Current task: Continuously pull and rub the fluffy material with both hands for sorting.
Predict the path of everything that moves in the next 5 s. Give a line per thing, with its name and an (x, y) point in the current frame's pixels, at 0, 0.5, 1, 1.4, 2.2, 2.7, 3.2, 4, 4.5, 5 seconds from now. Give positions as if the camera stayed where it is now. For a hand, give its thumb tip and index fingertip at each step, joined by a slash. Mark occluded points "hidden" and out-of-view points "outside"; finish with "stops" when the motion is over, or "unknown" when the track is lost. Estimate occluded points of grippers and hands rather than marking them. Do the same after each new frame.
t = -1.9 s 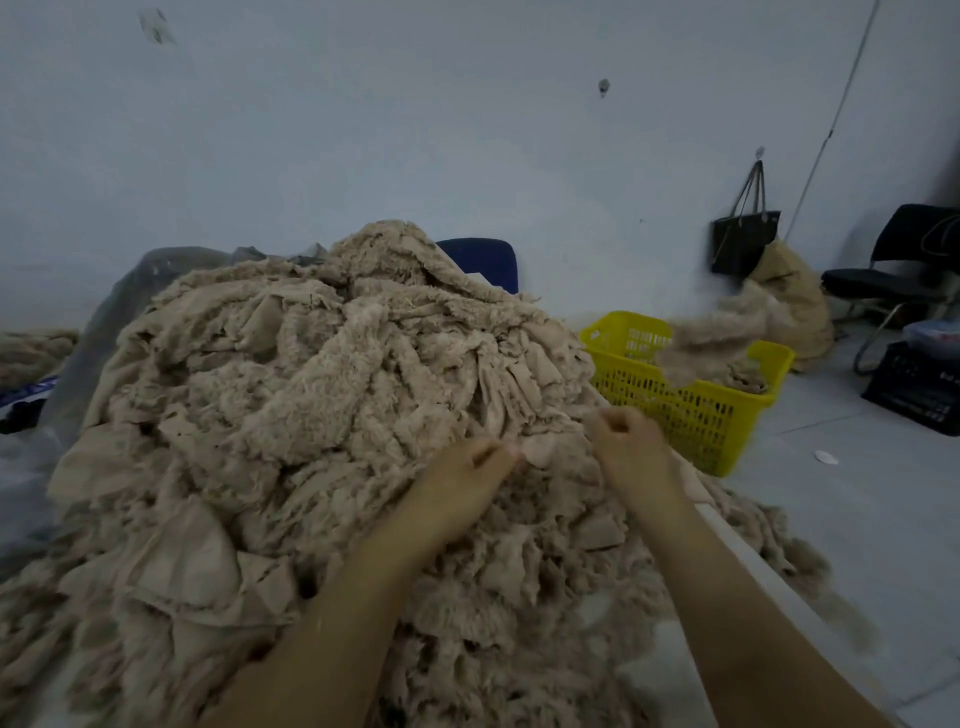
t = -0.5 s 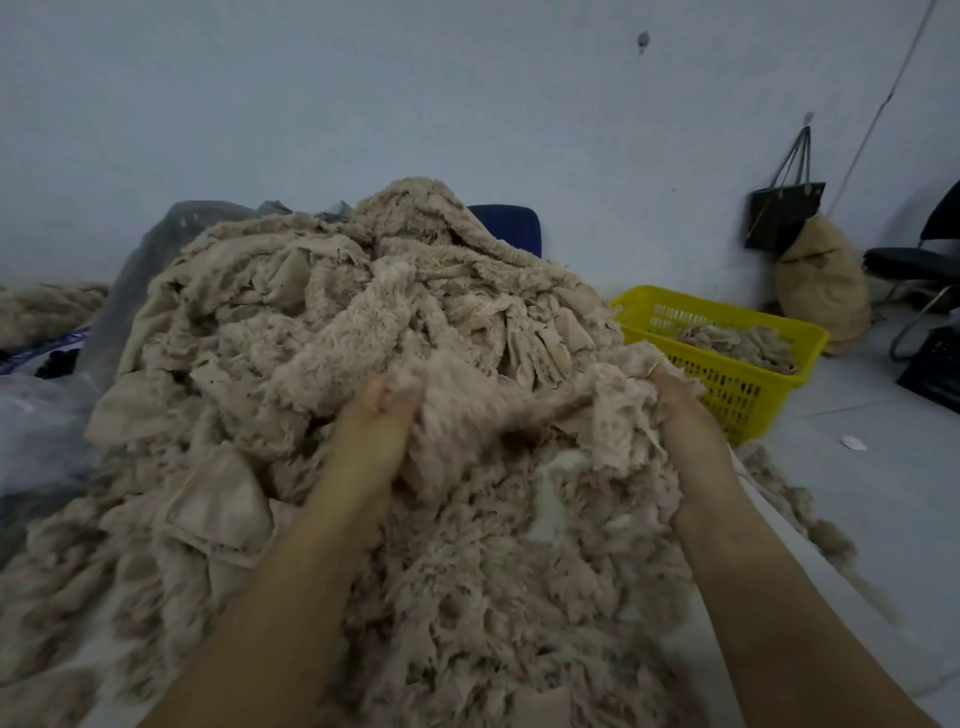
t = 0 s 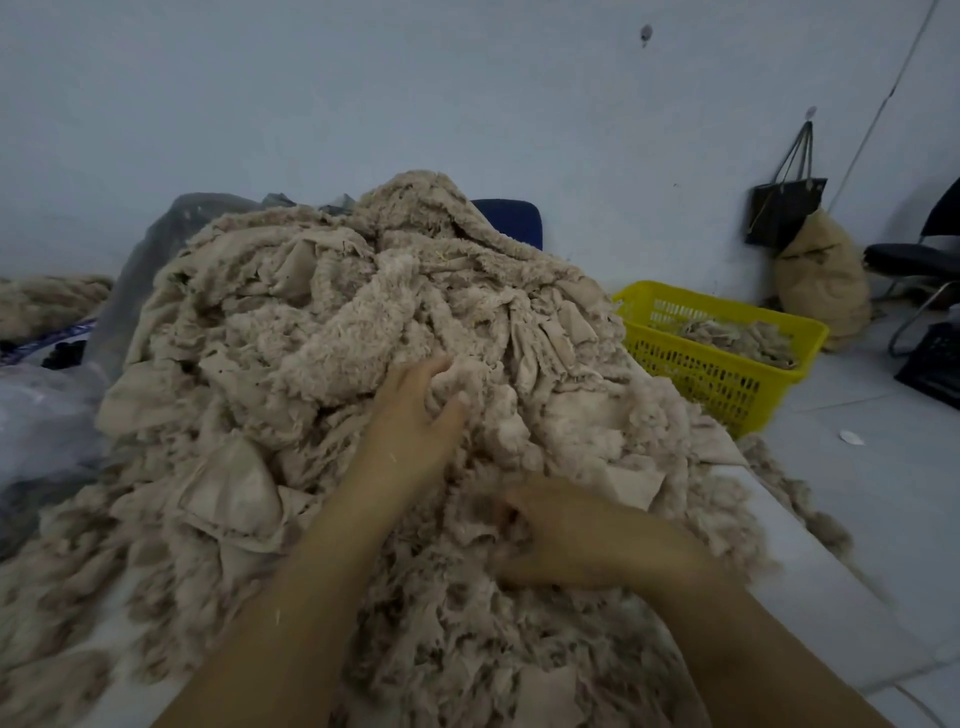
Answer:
beige fluffy fabric piece: (473, 413) (504, 410) (438, 427) (479, 422) (551, 404) (509, 375) (489, 392) (462, 374) (540, 380) (501, 433)
left hand: (466, 385)/(461, 355) (432, 374)/(444, 392) (398, 352)/(432, 367) (398, 358)/(391, 380) (564, 370)/(537, 433) (471, 313)/(499, 335) (456, 344)/(462, 325) (402, 305)/(448, 314) (489, 300)/(532, 328) (434, 364)/(438, 389)
right hand: (475, 559)/(478, 525) (555, 364)/(564, 386) (437, 428)/(457, 409) (549, 382)/(527, 387) (544, 338)/(528, 366) (540, 348)/(532, 382) (521, 421)/(557, 450) (557, 372)/(569, 394) (556, 361)/(529, 386) (557, 432)/(565, 455)

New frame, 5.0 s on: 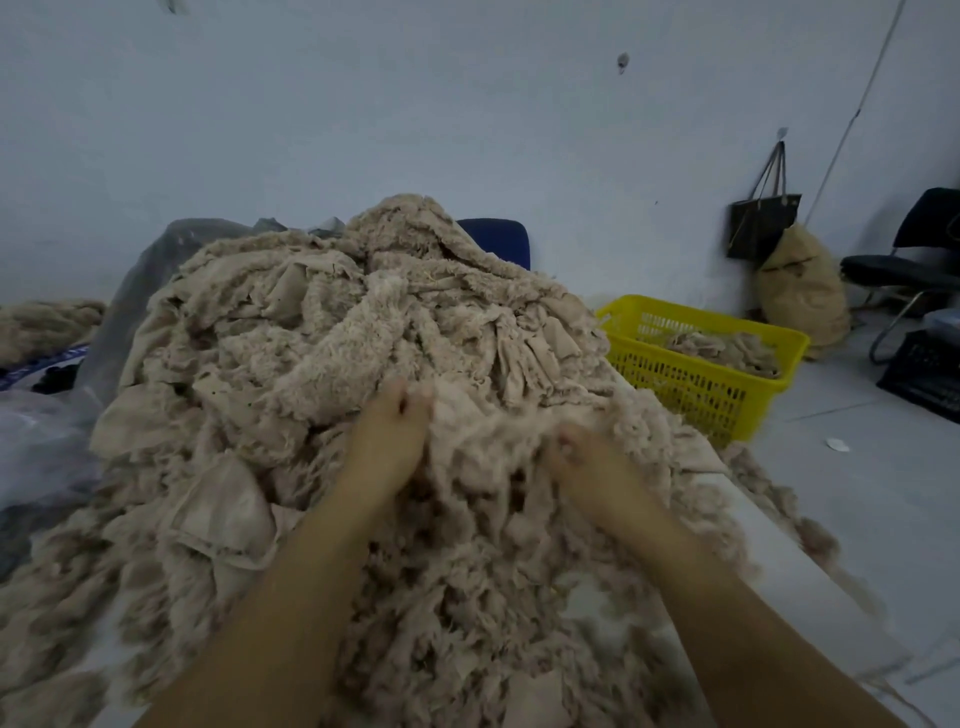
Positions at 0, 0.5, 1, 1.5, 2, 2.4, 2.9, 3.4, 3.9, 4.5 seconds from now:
beige fluffy fabric piece: (487, 447) (511, 407) (532, 397) (486, 395) (477, 439) (488, 370) (453, 401) (503, 401) (421, 404) (495, 406)
left hand: (422, 381)/(426, 405) (539, 393)/(544, 406) (554, 528)/(515, 543) (415, 356)/(449, 376) (383, 364)/(413, 369) (525, 343)/(532, 405) (378, 332)/(414, 313) (507, 377)/(500, 411) (377, 331)/(386, 359) (492, 410)/(512, 410)
right hand: (542, 445)/(550, 467) (526, 390)/(518, 437) (568, 357)/(564, 362) (546, 367)/(545, 385) (601, 368)/(593, 366) (503, 398)/(485, 336) (548, 418)/(539, 413) (554, 372)/(545, 348) (603, 389)/(604, 433) (527, 355)/(504, 362)

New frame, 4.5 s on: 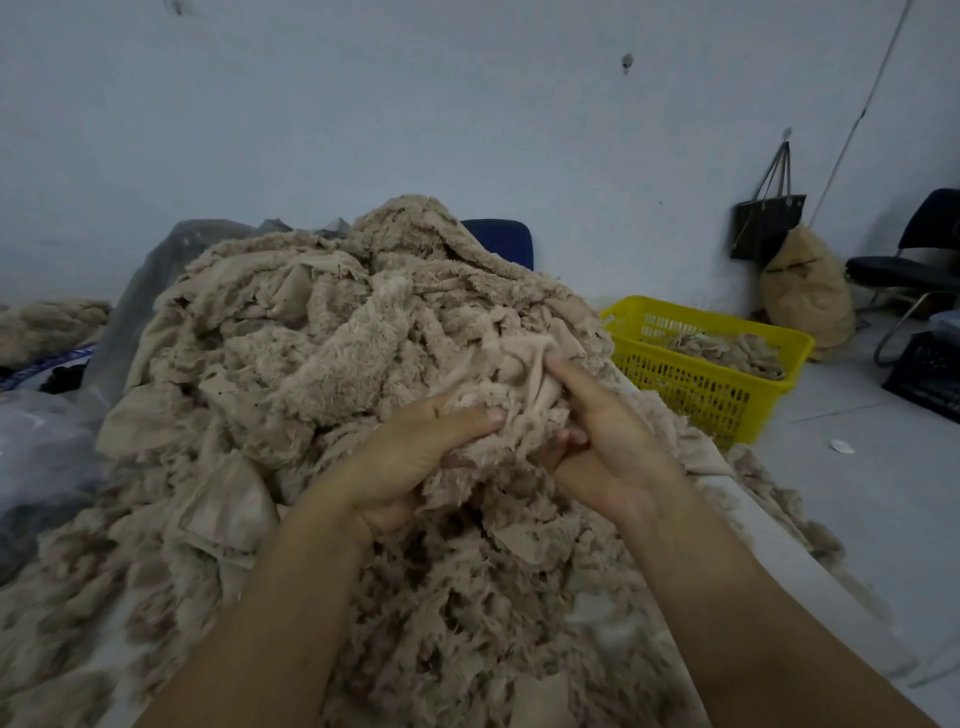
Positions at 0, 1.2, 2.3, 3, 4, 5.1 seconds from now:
beige fluffy fabric piece: (502, 408) (446, 425) hidden hidden hidden hidden
beige fluffy fabric piece: hidden hidden (503, 441) (501, 419) (469, 402) (528, 409)
left hand: (500, 413)/(519, 413) (380, 342)/(374, 358) (496, 403)/(484, 432) (399, 347)/(404, 341) (393, 349)/(440, 335) (549, 355)/(552, 382)
right hand: (535, 357)/(511, 365) (554, 394)/(579, 451) (523, 398)/(493, 426) (546, 395)/(526, 394) (526, 366)/(511, 369) (537, 369)/(518, 414)

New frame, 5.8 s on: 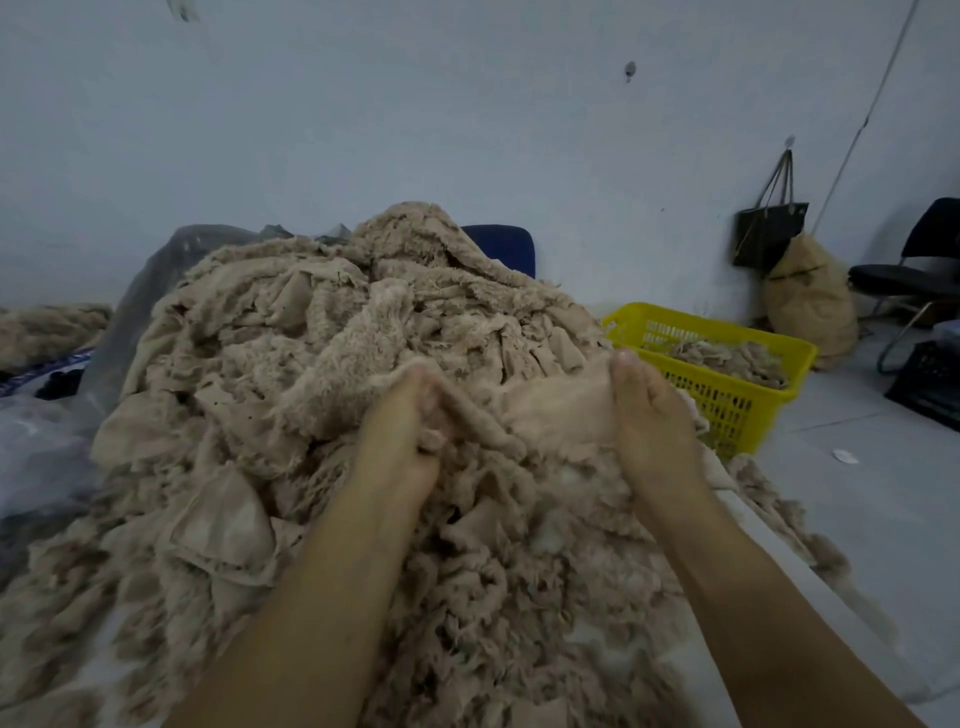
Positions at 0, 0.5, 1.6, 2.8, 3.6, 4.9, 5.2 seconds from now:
beige fluffy fabric piece: (518, 420) (545, 429) (528, 392) hidden hidden hidden hidden
beige fluffy fabric scrap: hidden hidden hidden (486, 444) (548, 449) (579, 396) hidden
left hand: (430, 368)/(441, 381) (531, 390)/(523, 415) (527, 364)/(546, 383) (464, 415)/(512, 438) (419, 377)/(473, 408) (494, 343)/(519, 359) (504, 479)/(508, 469)
right hand: (623, 349)/(590, 385) (570, 367)/(565, 417) (529, 430)/(539, 458) (508, 418)/(502, 434) (571, 383)/(551, 390) (571, 385)/(551, 389) (520, 444)/(526, 449)

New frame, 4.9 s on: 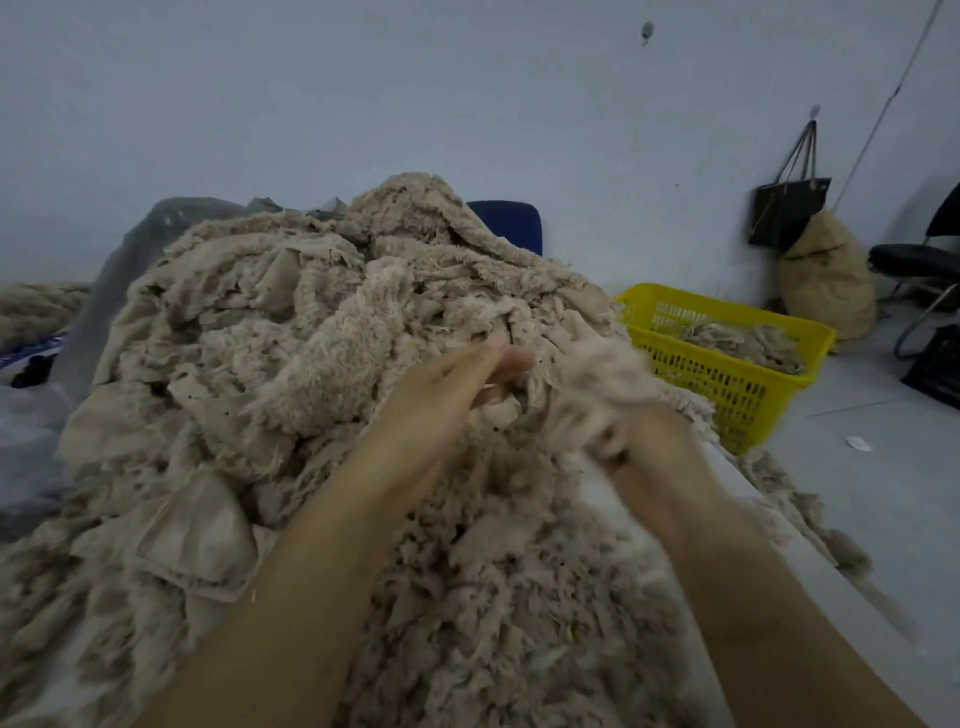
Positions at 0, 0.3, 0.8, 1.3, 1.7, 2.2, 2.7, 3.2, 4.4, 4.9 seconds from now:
beige fluffy fabric strip: hidden (518, 475) (537, 423) (525, 414) (566, 450) (596, 399) (529, 393) (508, 349) hidden hidden
large beige plush fabric piece: hidden hidden hidden hidden hidden hidden hidden hidden (535, 390) (450, 370)
left hand: (503, 334)/(530, 352) (511, 481)/(516, 469) (501, 423)/(483, 442) (452, 434)/(451, 410) (562, 368)/(544, 392) (576, 433)/(576, 450) (499, 310)/(512, 333) (471, 272)/(515, 287) (542, 415)/(555, 440) (406, 346)/(430, 335)
right hand: (588, 380)/(566, 385) (529, 443)/(536, 448) (602, 345)/(586, 351) (686, 354)/(652, 343) (565, 342)/(540, 407) (604, 301)/(563, 337) (555, 374)/(540, 401) (498, 426)/(484, 449) (552, 411)/(559, 426) (523, 446)/(554, 477)

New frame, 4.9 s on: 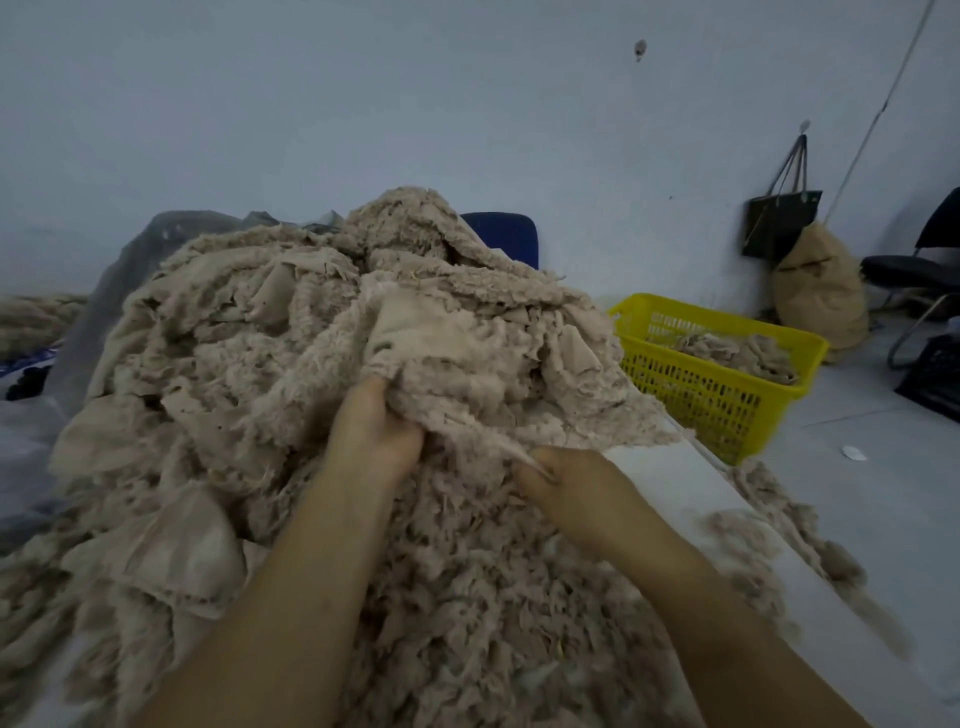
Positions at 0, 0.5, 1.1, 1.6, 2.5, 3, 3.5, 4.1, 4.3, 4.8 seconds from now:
large beige plush fabric piece: (442, 383) (453, 400) (416, 382) (445, 376) (454, 431) (484, 422) (463, 386) (490, 409) (502, 414) (485, 434)
left hand: (400, 359)/(423, 348) (377, 344)/(369, 342) (396, 386)/(391, 378) (406, 330)/(442, 353) (407, 311)/(438, 325) (491, 376)/(467, 436) (510, 330)/(536, 366) (482, 419)/(465, 439) (517, 449)/(501, 464) (401, 398)/(433, 364)
right hand: (515, 458)/(545, 490) (567, 396)/(577, 445) (664, 364)/(658, 397) (501, 441)/(500, 464) (536, 397)/(533, 457) (558, 384)/(540, 439) (493, 407)/(487, 426) (525, 406)/(500, 435) (534, 383)/(507, 402) (574, 365)/(543, 382)

